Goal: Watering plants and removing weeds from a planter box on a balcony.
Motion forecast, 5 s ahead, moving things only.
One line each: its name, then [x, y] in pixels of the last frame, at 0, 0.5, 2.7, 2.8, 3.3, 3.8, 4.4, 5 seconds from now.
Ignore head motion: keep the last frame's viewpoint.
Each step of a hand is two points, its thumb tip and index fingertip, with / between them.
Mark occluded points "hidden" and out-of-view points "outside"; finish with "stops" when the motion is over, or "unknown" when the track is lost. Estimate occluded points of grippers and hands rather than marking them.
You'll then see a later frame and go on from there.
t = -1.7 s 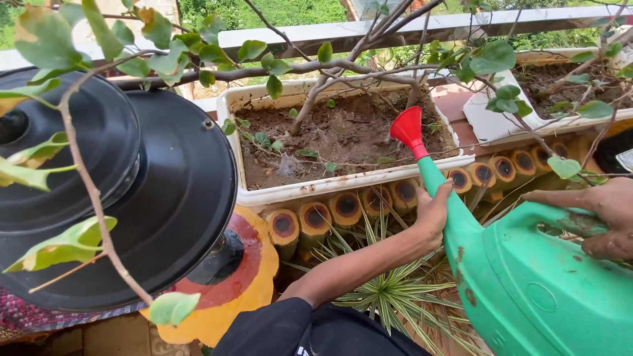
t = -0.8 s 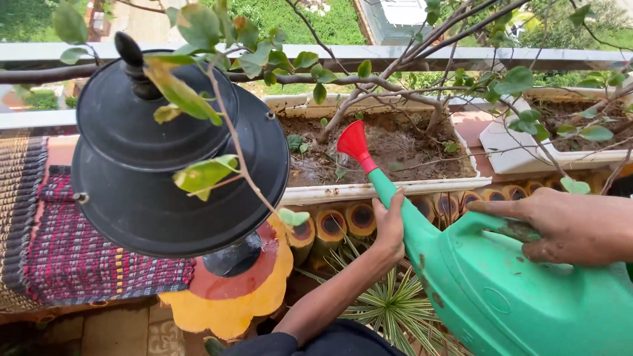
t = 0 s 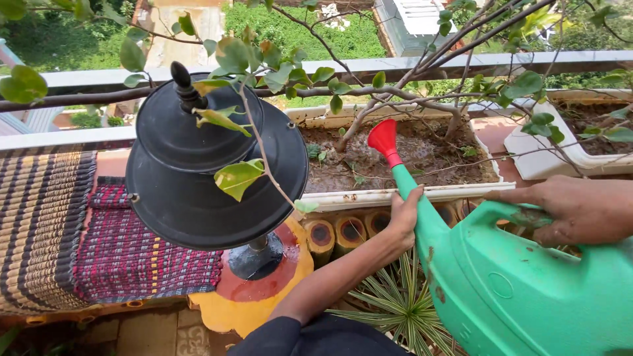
green watering can with red sprinkler head: [487, 267] [509, 270] [212, 331] [189, 347] outside outside outside outside
left hand: [419, 185]/[412, 189] [455, 184]/[441, 187] outside outside outside outside outside outside
right hand: [539, 241]/[487, 194] [571, 251]/[527, 199] [271, 280]/[228, 255] [251, 290]/[200, 268] outside outside outside outside

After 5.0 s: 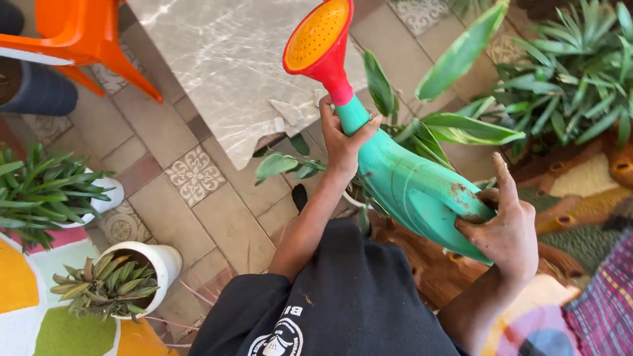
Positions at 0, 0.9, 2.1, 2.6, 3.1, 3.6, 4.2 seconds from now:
green watering can with red sprinkler head: [415, 193] [417, 142] [406, 113] [428, 80] [443, 50] [461, 20] outside
left hand: [376, 119]/[346, 96] [394, 74]/[366, 50] [417, 48]/[408, 27] [443, 26]/[441, 4] outside outside outside
right hand: [465, 220]/[501, 152] [457, 178]/[489, 119] [420, 153]/[469, 109] [420, 132]/[465, 98] [443, 102]/[491, 79] [452, 68]/[503, 48] outside

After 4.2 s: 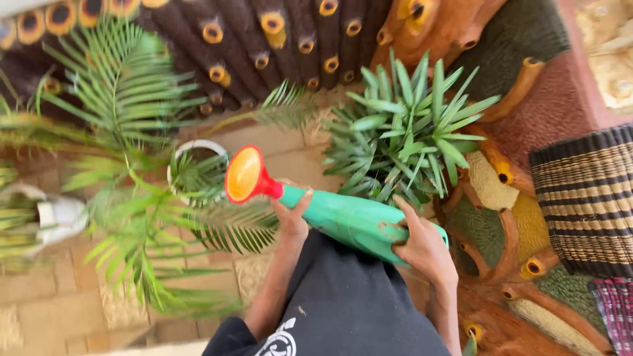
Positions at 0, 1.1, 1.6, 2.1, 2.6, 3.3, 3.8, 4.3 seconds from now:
green watering can with red sprinkler head: [354, 223] [288, 99] [347, 95] [400, 74] [404, 89] [411, 105] [414, 89] [431, 95]
left hand: [310, 194]/[288, 183] [262, 67]/[249, 54] [336, 56]/[326, 41] [394, 37]/[388, 21] [424, 47]/[428, 31] [424, 54]/[429, 38] [428, 44]/[434, 25] [463, 40]/[471, 21]
right hand: [398, 246]/[397, 196] [317, 130]/[329, 87] [369, 130]/[392, 92] [411, 111]/[444, 81] [393, 123]/[438, 113] [397, 141]/[442, 128] [399, 126]/[441, 113] [410, 138]/[444, 137]

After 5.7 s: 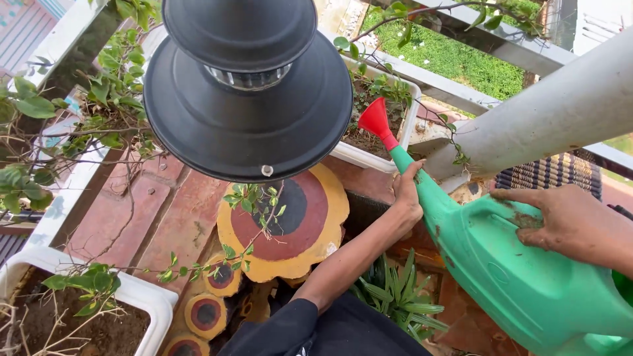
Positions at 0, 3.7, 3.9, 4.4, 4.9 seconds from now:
green watering can with red sprinkler head: [494, 255] [461, 242] [439, 256] [321, 251] [254, 239]
left hand: [421, 161]/[421, 172] [460, 143]/[429, 147] [429, 174]/[394, 180] [265, 248]/[242, 251] [173, 281]/[169, 279]
right hand: [527, 239]/[493, 192] [512, 276]/[509, 265] [487, 282]/[493, 248] [390, 249]/[374, 196] [300, 230]/[258, 196]

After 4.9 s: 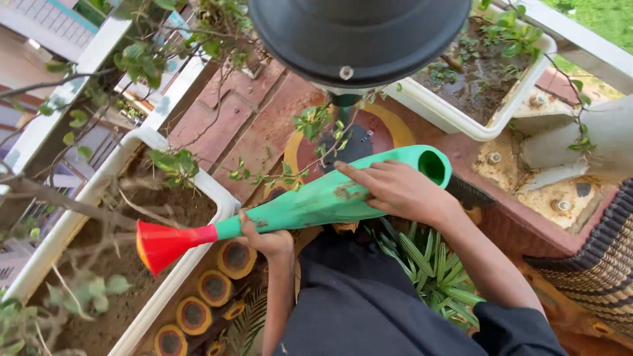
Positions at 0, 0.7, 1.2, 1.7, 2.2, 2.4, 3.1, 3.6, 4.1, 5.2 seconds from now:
green watering can with red sprinkler head: [326, 200] [330, 190] [345, 182] [338, 168] stops
small muddy weed stems: hidden hidden hidden hidden hidden hidden [500, 105] [487, 148] [493, 73] [404, 130]
left hand: [244, 216]/[240, 213] [249, 248]/[235, 252] [351, 236]/[324, 220] [469, 140]/[465, 120] [464, 128]/[453, 107] [470, 90]/[464, 85] [497, 69]/[486, 48] [497, 64]/[489, 60] [469, 74]/[459, 68] [410, 134]/[401, 135]
right hand: [370, 202]/[338, 158] [371, 195]/[342, 152] [381, 175]/[373, 150] [455, 87]/[460, 77] [465, 93]/[463, 87] [457, 89]/[460, 86] [499, 109]/[505, 106] [486, 143]/[493, 143] [488, 80]/[495, 68] [488, 61]/[495, 44]

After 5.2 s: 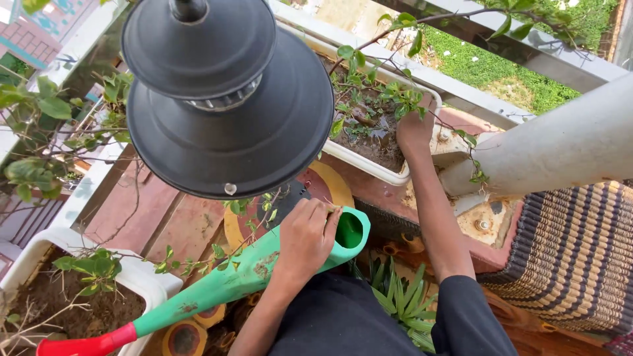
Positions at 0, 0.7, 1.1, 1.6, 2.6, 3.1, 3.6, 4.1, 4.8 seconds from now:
small muddy weed stems: [333, 208] [324, 217] [327, 222] [332, 226] [328, 228] [334, 230] [332, 232] [334, 232] [343, 230]
left hand: [340, 212]/[332, 213] [329, 222]/[323, 221] [331, 228]/[323, 226] [335, 229]/[329, 226] [333, 230]/[328, 228] [339, 234]/[330, 231] [336, 234]/[331, 231] [339, 234]/[332, 231] [348, 233]/[341, 230]
right hand: [411, 115]/[414, 100] [421, 105]/[431, 103] [427, 105]/[435, 104] [426, 114]/[429, 111] [395, 149]/[392, 140] [405, 157]/[407, 149] [397, 149]/[399, 138] [371, 111]/[387, 107] [369, 114]/[376, 116]

